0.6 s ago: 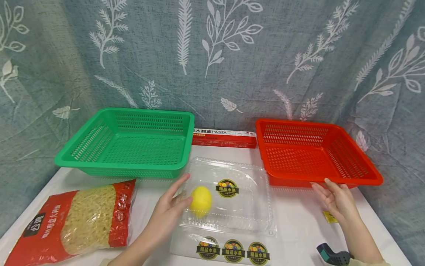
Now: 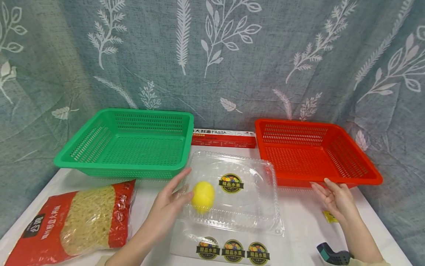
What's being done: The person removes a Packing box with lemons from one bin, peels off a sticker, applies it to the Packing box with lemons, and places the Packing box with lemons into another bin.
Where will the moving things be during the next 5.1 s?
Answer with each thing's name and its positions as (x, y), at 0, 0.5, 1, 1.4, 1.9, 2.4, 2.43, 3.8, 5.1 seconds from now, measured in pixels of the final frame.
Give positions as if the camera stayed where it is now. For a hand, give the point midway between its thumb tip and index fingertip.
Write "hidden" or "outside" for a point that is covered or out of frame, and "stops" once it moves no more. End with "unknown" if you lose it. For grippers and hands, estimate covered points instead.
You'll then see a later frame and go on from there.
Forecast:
clear plastic packing box with a lemon inside: (232, 191) (237, 185) (247, 171) (258, 160) (268, 152) (274, 146) (275, 146) (307, 140) (303, 154)
left hand: (184, 177) (190, 170) (200, 156) (210, 147) (222, 138) (229, 134) (229, 133) (263, 132) (271, 142)

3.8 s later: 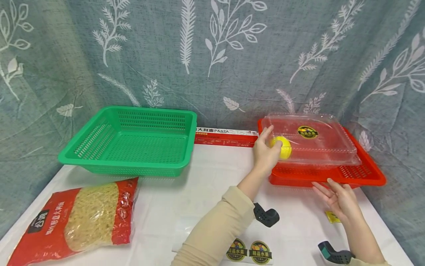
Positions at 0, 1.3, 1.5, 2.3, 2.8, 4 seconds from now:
clear plastic packing box with a lemon inside: (309, 141) (305, 154) stops
left hand: (266, 133) (274, 142) (276, 143) (280, 153) stops

